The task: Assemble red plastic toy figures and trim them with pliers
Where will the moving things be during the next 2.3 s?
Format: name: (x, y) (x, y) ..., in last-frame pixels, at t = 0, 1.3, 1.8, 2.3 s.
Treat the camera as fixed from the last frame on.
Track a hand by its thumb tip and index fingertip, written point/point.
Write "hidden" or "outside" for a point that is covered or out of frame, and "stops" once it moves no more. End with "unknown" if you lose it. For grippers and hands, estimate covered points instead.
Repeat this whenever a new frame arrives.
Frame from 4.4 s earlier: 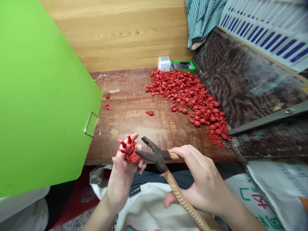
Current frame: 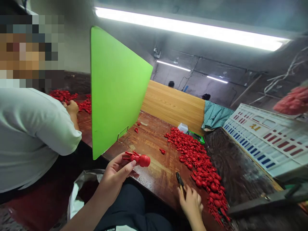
red plastic toy figure: (138, 159) (185, 134) (189, 135) (188, 135)
left hand: (137, 162)/(135, 157) (183, 129)/(180, 136) unknown
right hand: (181, 185)/(183, 185) (182, 134)/(182, 131) (189, 133)/(186, 138) (193, 130)/(184, 137)

